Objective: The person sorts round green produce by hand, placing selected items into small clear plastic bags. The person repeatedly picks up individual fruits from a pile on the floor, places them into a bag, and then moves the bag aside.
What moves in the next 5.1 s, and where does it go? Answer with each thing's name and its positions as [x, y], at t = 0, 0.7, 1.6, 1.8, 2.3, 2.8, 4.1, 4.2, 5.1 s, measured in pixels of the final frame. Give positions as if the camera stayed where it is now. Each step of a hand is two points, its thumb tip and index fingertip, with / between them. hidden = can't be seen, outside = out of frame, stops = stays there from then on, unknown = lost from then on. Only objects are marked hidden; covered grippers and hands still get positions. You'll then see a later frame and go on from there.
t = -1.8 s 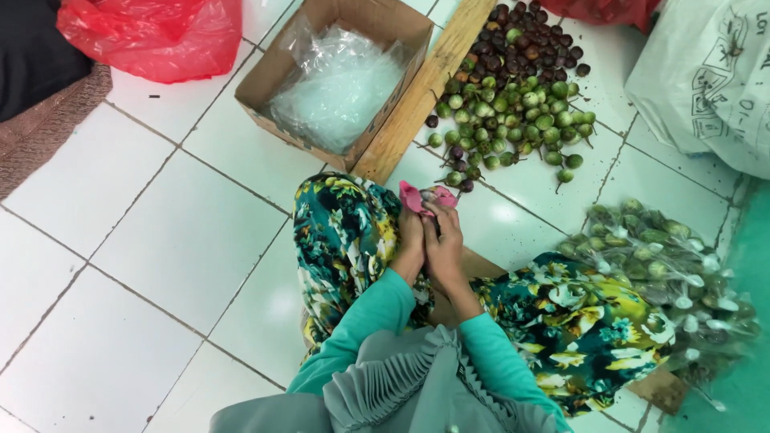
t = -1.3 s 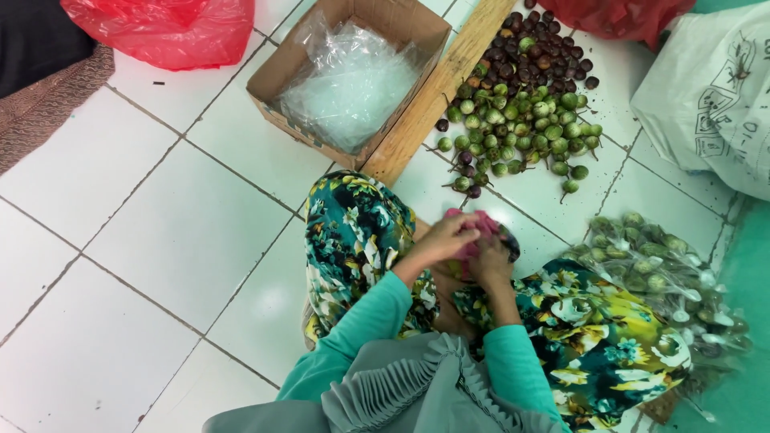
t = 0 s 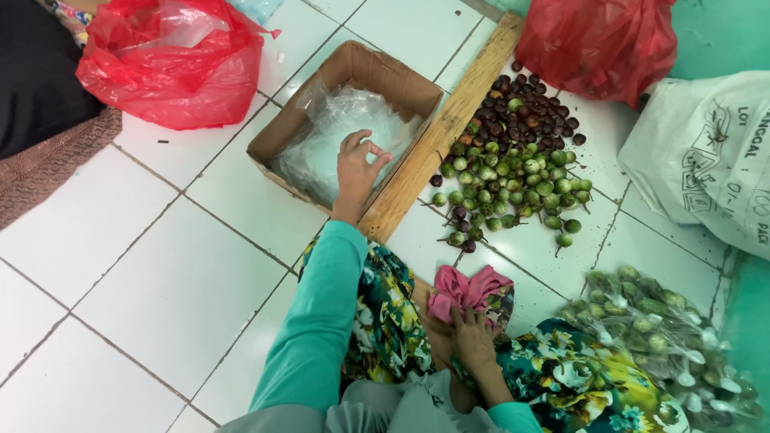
pink patterned cloth: [472, 295] [474, 300] [451, 323] [451, 323] [451, 323] [451, 323] [475, 306] [481, 310] [477, 302]
small clear plastic bag: [349, 135] [396, 230] [398, 248] [398, 247] [394, 243] [390, 250] [406, 241] stops
round green eggplant: hidden hidden hidden hidden [452, 194] [434, 248] [430, 292] [429, 298] [434, 313]
left hand: [393, 159]/[381, 160] [427, 298]/[423, 285] [430, 225]/[437, 220] [435, 228]/[441, 221] [434, 234]/[438, 228] [427, 239]/[425, 235] [430, 292]/[426, 281] [430, 292]/[428, 289] [440, 297]/[440, 284]
right hand: [456, 329]/[455, 304] [449, 327]/[448, 310] [450, 213]/[444, 198] [449, 204]/[445, 192] [447, 201]/[444, 197] [432, 261]/[439, 253] [488, 318]/[493, 300] [499, 318]/[500, 300] [432, 322]/[445, 292]

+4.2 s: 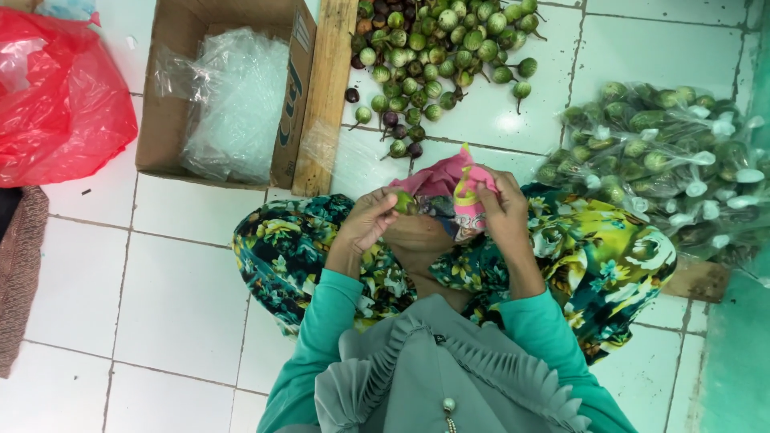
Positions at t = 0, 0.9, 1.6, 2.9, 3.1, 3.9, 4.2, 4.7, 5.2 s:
pink patterned cloth: [449, 191] [437, 186] [433, 184] [429, 191] [429, 191] [429, 191] [429, 191] [419, 186] [428, 181]
small clear plastic bag: [345, 154] [345, 154] [345, 154] [380, 136] [396, 143] [397, 166] [360, 148] [293, 150] [296, 121]
round green eggplant: [402, 201] [415, 214] [417, 212] [441, 184] [458, 176] [415, 161] [378, 165] [321, 172] [325, 168]
left hand: [400, 195]/[398, 192] [414, 194]/[414, 180] [409, 198]/[407, 176] [363, 131]/[360, 134] [388, 145]/[387, 146] [401, 170]/[395, 170] [353, 159]/[352, 157] [269, 146]/[262, 139] [404, 124]/[406, 113]
right hand: [477, 190]/[472, 169] [412, 224]/[411, 189] [412, 221]/[414, 200] [457, 176]/[456, 182] [480, 171]/[473, 166] [427, 153]/[423, 145] [475, 137]/[464, 134] [431, 200]/[440, 166] [431, 208]/[431, 192]

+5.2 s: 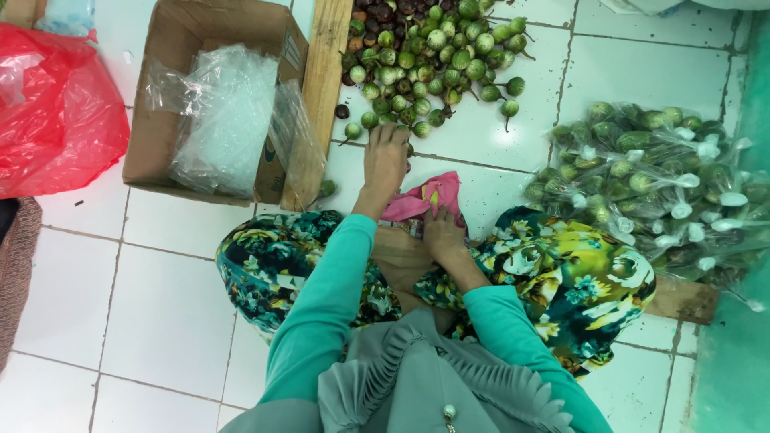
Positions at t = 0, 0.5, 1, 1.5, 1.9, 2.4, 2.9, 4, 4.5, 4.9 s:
pink patterned cloth: [428, 201] [441, 207] [434, 201] [407, 190] [420, 206] [412, 200] [432, 219] [356, 240] stops
small clear plastic bag: [301, 142] [301, 142] [301, 142] [301, 142] [301, 142] [301, 142] [301, 142] [271, 175] [294, 193] [260, 189]
round green eggplant: hidden [437, 110] [426, 157] [408, 206] [426, 224] [419, 222] [403, 214] [304, 140] [307, 169] [310, 191]
left hand: [405, 145]/[407, 134] [443, 131]/[442, 128] [414, 143]/[423, 140] [405, 195]/[411, 202] [433, 216]/[434, 202] [433, 219]/[417, 188] [400, 212]/[373, 171] [325, 153]/[322, 153] [323, 160]/[320, 160] [292, 160]/[289, 162]
right hand: [431, 226]/[431, 210] [427, 236]/[427, 223] [429, 227]/[424, 213] [426, 206]/[422, 182] [467, 186]/[455, 181] [437, 190]/[434, 197] [414, 193]/[410, 191] [358, 109]/[355, 107] [315, 139]/[316, 137] [374, 145]/[362, 137]

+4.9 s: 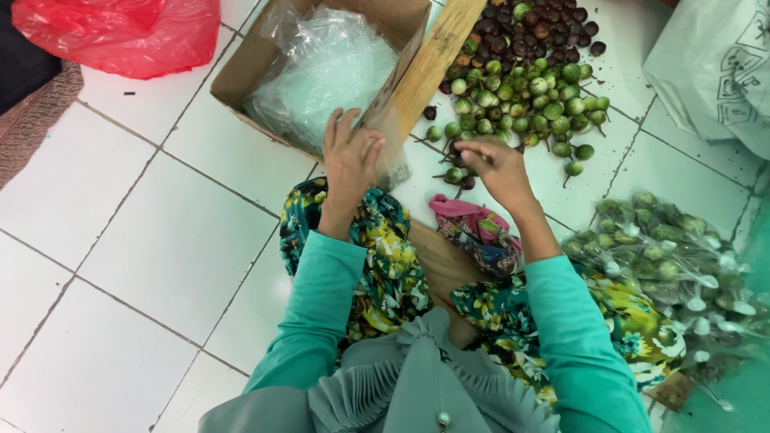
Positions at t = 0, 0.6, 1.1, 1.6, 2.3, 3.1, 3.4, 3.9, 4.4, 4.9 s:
pink patterned cloth: [475, 232] [464, 227] [460, 236] [492, 243] [473, 258] [476, 248] [487, 231] [445, 221] stops
small clear plastic bag: [384, 150] [413, 172] [413, 172] [413, 172] [413, 172] [413, 172] [413, 172] [381, 149] [350, 115] [371, 115]
round green eggplant: [436, 169] [426, 197] [426, 197] [426, 197] [426, 197] [426, 197] [426, 197] hidden hidden hidden
round green eggplant: [454, 176] [443, 169] [442, 177] [461, 244] [443, 241] [470, 244] [466, 237] [399, 150] [341, 73] [377, 107]
left hand: [383, 138]/[379, 138] [439, 178]/[447, 169] [437, 183]/[437, 169] [462, 224]/[463, 218] [442, 228]/[444, 228] [475, 232]/[467, 226] [469, 230]/[456, 221] [391, 134]/[384, 134] [354, 103]/[345, 106] [390, 115]/[383, 114]
right hand: [462, 153]/[454, 142] [449, 246]/[449, 239] [452, 259]/[458, 244] [468, 229]/[481, 228] [494, 223]/[488, 224] [490, 224]/[487, 230] [492, 219]/[517, 212] [404, 135]/[400, 135] [348, 69]/[352, 69] [401, 103]/[409, 116]

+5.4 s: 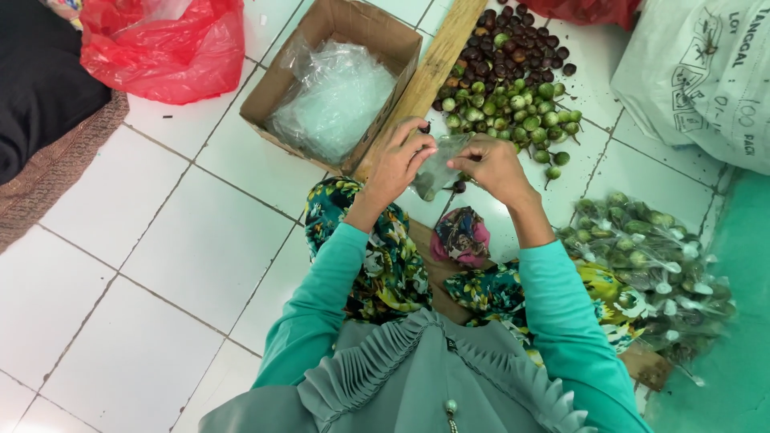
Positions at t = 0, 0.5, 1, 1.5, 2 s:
small clear plastic bag: [438, 166] [484, 213] [594, 292] [590, 310] [621, 304]
round green eggplant: [425, 189] [456, 237] [503, 307] [482, 330] hidden
round green eggplant: [428, 182] [466, 229] [522, 298] [500, 324] hidden
round green eggplant: [438, 176] [457, 218] [484, 277] [471, 305] hidden
left hand: [432, 148]/[432, 145] [503, 224]/[477, 175] [504, 259]/[513, 270] [501, 298]/[502, 311] [500, 302]/[477, 310]
right hand: [446, 161]/[458, 164] [459, 180]/[481, 187] [518, 228]/[526, 203] [560, 266]/[569, 246] [596, 261]/[592, 245]

